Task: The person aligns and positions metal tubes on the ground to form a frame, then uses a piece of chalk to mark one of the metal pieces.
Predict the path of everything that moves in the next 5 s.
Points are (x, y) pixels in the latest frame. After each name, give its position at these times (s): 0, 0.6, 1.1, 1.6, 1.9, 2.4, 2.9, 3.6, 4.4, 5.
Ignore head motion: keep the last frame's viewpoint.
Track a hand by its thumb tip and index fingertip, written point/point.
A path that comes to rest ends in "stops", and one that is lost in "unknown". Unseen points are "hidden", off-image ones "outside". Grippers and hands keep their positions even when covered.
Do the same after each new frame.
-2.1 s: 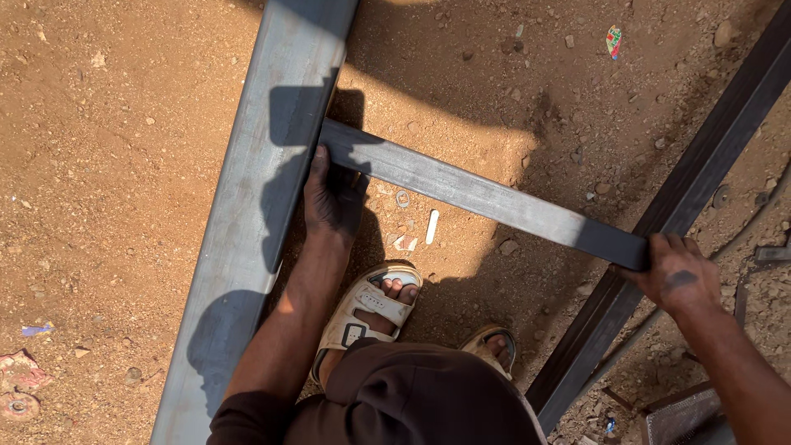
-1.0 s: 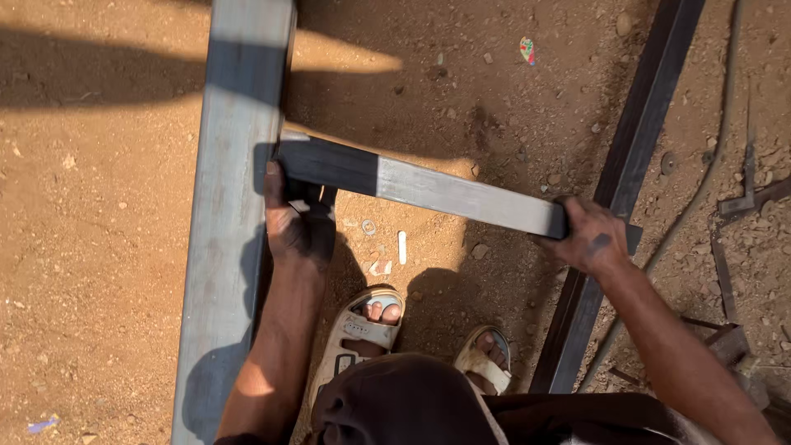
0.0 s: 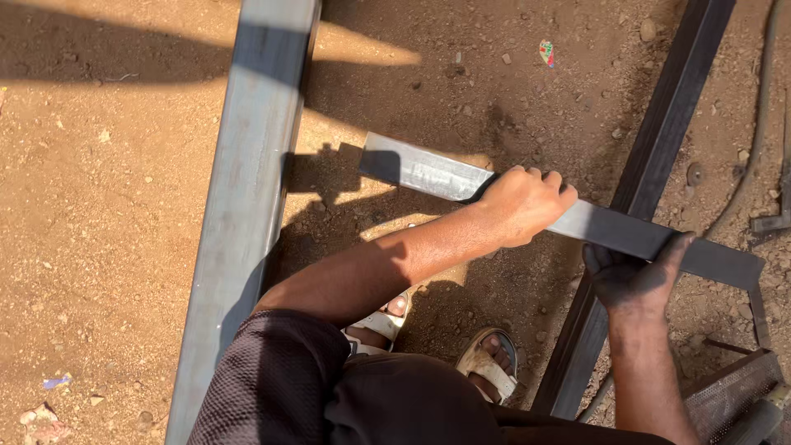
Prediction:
short rectangular steel tube: (562, 214) (468, 220) (453, 212) (458, 210) (455, 207) (453, 207) (449, 201) (452, 202) (481, 204) (480, 202)
small white chalk piece: hidden hidden hidden hidden hidden hidden (527, 247) (539, 256) (622, 251) (673, 247)
left hand: (526, 218)/(555, 195) (449, 220)/(461, 205) (440, 223)/(445, 201) (442, 223)/(450, 190) (442, 222)/(449, 193) (442, 217)/(442, 197) (440, 212)/(438, 193) (456, 212)/(449, 190) (456, 207)/(472, 184) (449, 206)/(468, 183)
right hand: (697, 241)/(632, 221) (594, 245)/(547, 238) (602, 262)/(551, 262) (522, 248)/(528, 249) (519, 245)/(526, 253) (516, 249)/(523, 243) (528, 254)/(524, 250) (540, 262)/(539, 257) (673, 252)/(684, 245) (667, 254)/(678, 247)

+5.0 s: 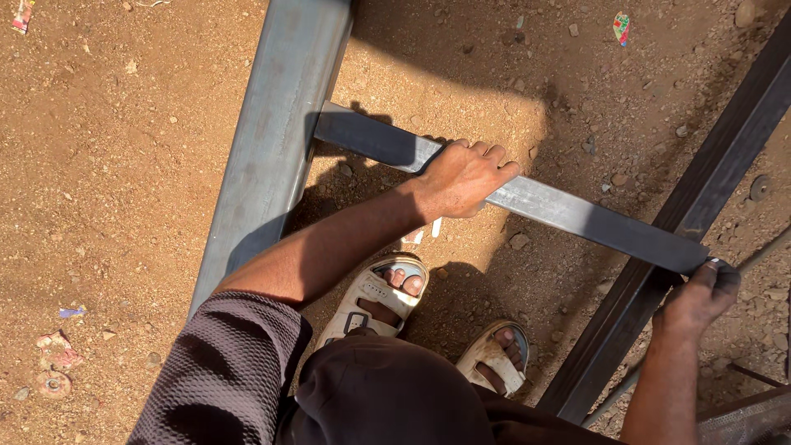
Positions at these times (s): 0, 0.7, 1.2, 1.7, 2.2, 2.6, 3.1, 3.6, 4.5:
short rectangular steel tube: (509, 190) (503, 192) (431, 182) (452, 188) (426, 195) (441, 197) (427, 196) (444, 186) (454, 183)
small white chalk piece: (714, 261) (711, 253) (694, 289) hidden hidden hidden hidden hidden hidden
left hand: (479, 192)/(504, 168) (474, 195)/(497, 169) (422, 180)/(426, 157) (428, 198)/(435, 162) (404, 206)/(404, 164) (419, 206)/(428, 167) (407, 201)/(402, 167) (426, 193)/(427, 160) (434, 196)/(438, 158)
right hand: (707, 268)/(721, 262) (709, 259)/(716, 251) (691, 287)/(699, 285) (620, 265)/(627, 259) (603, 249)/(614, 244) (600, 247)/(611, 245) (605, 245)/(613, 242) (641, 280)/(644, 268) (558, 227)/(551, 213)

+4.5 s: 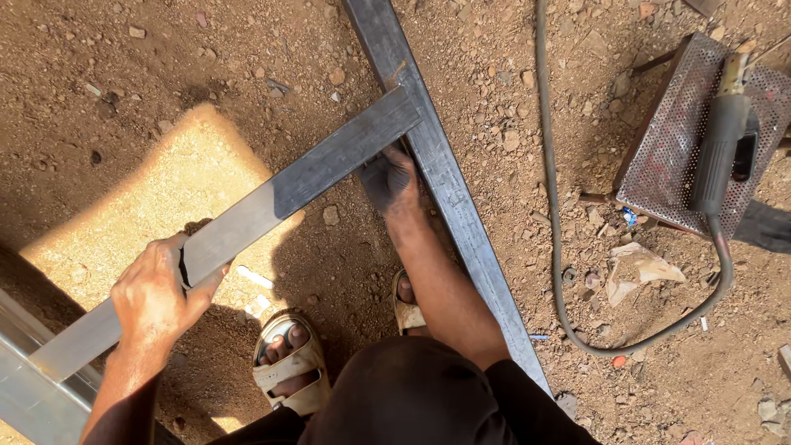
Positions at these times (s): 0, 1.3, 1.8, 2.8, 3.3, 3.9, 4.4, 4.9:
short rectangular steel tube: (229, 232) (233, 229) (231, 232) (232, 235) (232, 237) (225, 229) (246, 214) (232, 216)
left hand: (221, 266)/(180, 240) (223, 265)/(180, 241) (220, 265)/(178, 244) (223, 269)/(182, 246) (223, 270)/(184, 248) (213, 263)/(172, 241) (218, 252)/(191, 224) (210, 244)/(184, 222)
right hand: (386, 143)/(372, 133) (394, 134)/(382, 122) (389, 133)/(377, 128) (402, 137)/(388, 130) (400, 133)/(389, 128) (395, 140)/(390, 125) (396, 124)/(386, 117) (392, 116)/(380, 111)

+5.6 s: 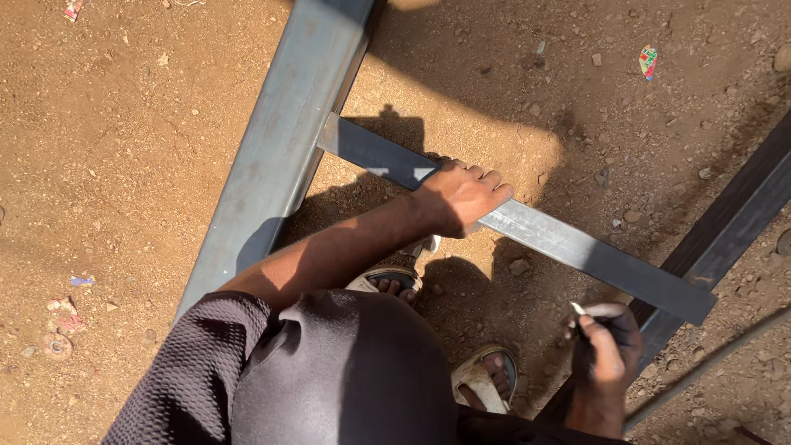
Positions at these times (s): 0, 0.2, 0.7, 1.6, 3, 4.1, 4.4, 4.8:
short rectangular steel tube: (509, 219) (507, 220) (502, 213) (486, 205) (482, 230) (473, 229) (471, 230) (463, 225)
small white chalk piece: (577, 308) (656, 280) hidden hidden (643, 179) (699, 283) (690, 286) (683, 278)
left hand: (471, 210)/(509, 182) (474, 217)/(501, 194) (496, 212)/(508, 200) (506, 233)/(511, 199) (470, 225)/(494, 205) (457, 233)/(482, 207) (457, 236)/(483, 206) (444, 243)/(474, 204)
right hand: (591, 324)/(588, 317) (693, 295)/(676, 296) (374, 53)/(371, 53) (334, 164)/(346, 124) (603, 248)/(644, 186) (656, 335)/(690, 287) (649, 334)/(679, 289) (646, 331)/(682, 289)

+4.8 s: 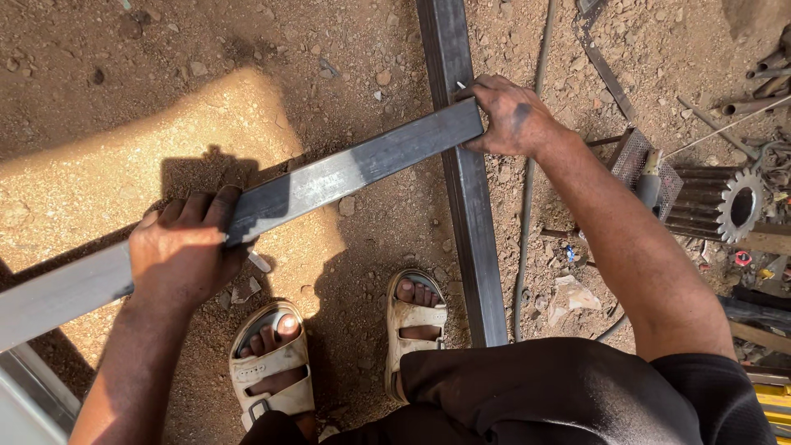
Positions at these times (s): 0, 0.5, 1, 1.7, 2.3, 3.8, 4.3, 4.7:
short rectangular steel tube: (247, 214) (287, 200) (317, 169) (319, 166) (317, 170) (250, 206) stops
small white chalk piece: (461, 85) (476, 92) (497, 80) (502, 78) (497, 84) (404, 185) hidden hidden
left hand: (247, 247)/(235, 187) (256, 233)/(256, 182) (260, 195)/(268, 146) (260, 202)/(264, 164) (261, 204)/(266, 165) (237, 234)/(212, 192) (234, 233)/(207, 191) (234, 233)/(206, 191)
right hand: (469, 154)/(468, 94) (482, 148)/(484, 91) (500, 130)/(497, 95) (513, 135)/(509, 86) (504, 143)/(505, 98) (408, 200)/(401, 191) (411, 154)/(397, 144) (417, 148)/(408, 138)

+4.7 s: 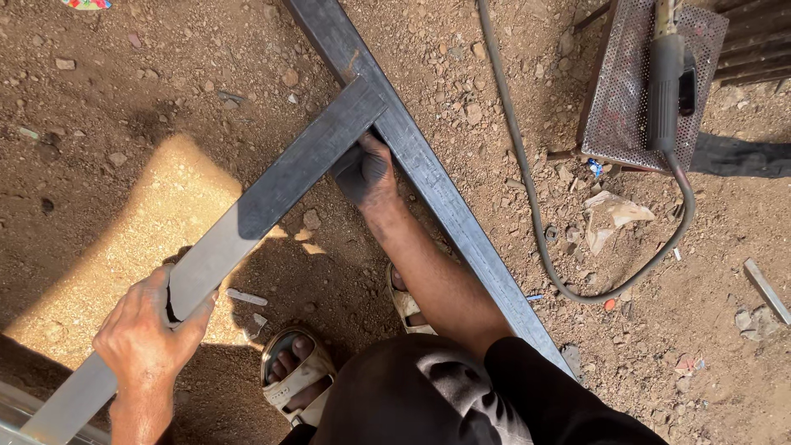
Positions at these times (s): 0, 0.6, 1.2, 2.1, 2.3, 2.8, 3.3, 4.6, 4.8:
short rectangular steel tube: (211, 260) (208, 260) (205, 261) (207, 257) (208, 259) (203, 261) (202, 261) (197, 264) (196, 264)
left hand: (207, 294)/(162, 270) (203, 296)/(159, 269) (201, 297)/(157, 271) (200, 299)/(154, 273) (201, 300)/(154, 275) (197, 298)/(152, 274) stops
right hand: (357, 131)/(347, 121) (351, 133)/(349, 131) (351, 130)/(346, 126) (350, 132)/(338, 128) stops

